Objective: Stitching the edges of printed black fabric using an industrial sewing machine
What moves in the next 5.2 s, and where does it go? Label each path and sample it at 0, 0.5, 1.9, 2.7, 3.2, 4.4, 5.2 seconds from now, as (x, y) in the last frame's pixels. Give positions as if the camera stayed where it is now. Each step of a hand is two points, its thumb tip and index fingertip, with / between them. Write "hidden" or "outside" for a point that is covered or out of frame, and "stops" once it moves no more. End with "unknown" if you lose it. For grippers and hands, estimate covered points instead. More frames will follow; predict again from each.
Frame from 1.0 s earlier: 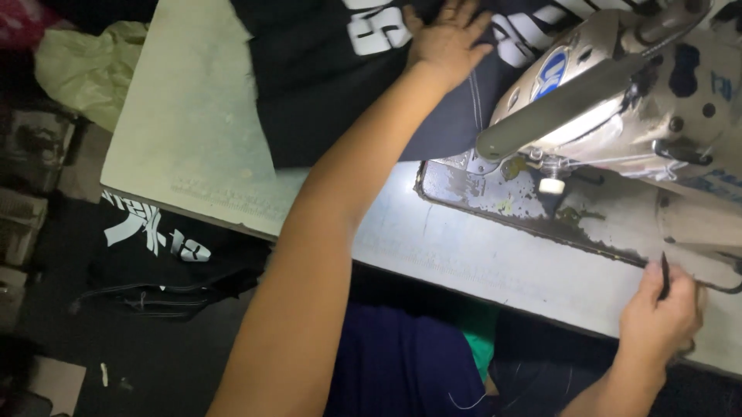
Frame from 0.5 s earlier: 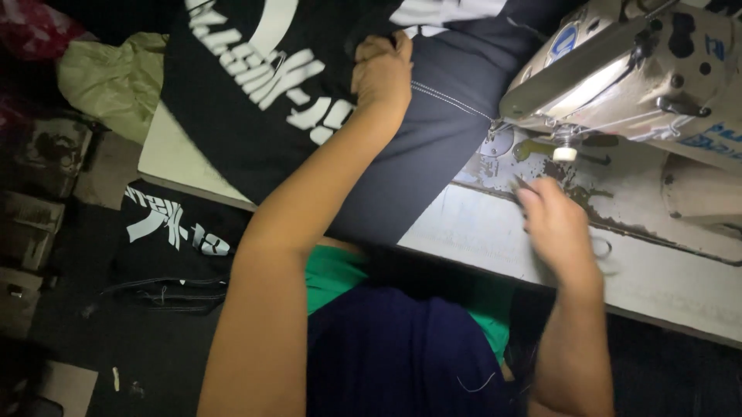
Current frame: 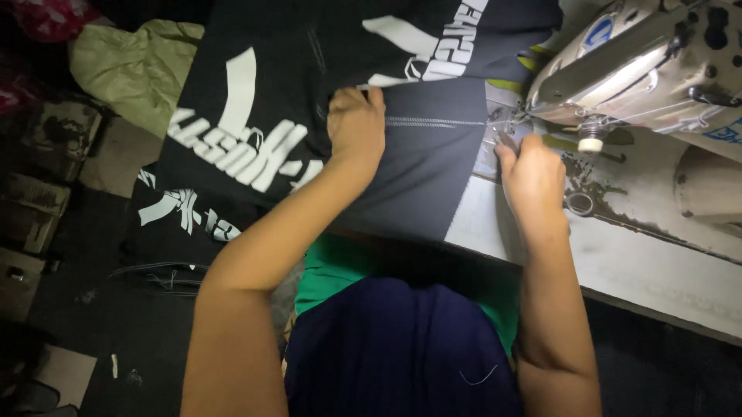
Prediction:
black fabric with white print: (348, 107) (335, 122) (304, 146) (340, 116) (321, 114) (319, 112) (319, 124)
metal scissors: (540, 171) (592, 204) (585, 194) stops
left hand: (376, 105)/(359, 98) (220, 93)/(229, 84) (229, 98)/(250, 66) (398, 73)/(415, 64) (420, 42)/(436, 49) (411, 51)/(398, 37) (441, 119)/(422, 66)
right hand: (502, 148)/(523, 156) (550, 166)/(559, 174) (426, 140)/(429, 130) (495, 205)/(512, 201) (490, 212)/(488, 195) (479, 211)/(465, 206) (479, 214)/(468, 214)

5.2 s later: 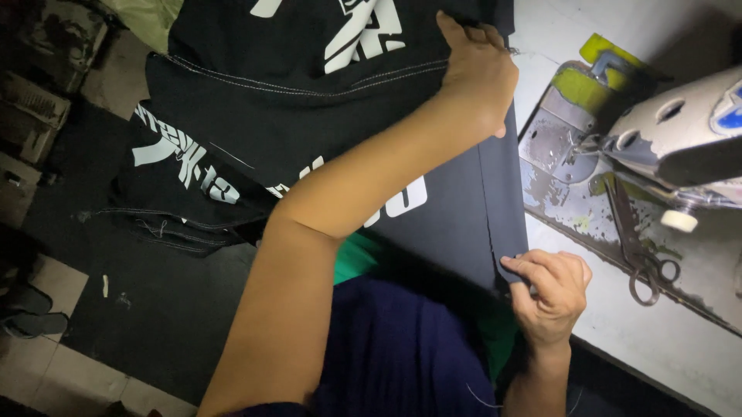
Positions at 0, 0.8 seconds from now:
black fabric with white print: (348, 116) (329, 155)
left hand: (499, 135)/(493, 59) (404, 123)/(383, 56)
right hand: (518, 267)/(505, 266) (521, 310)/(506, 298)

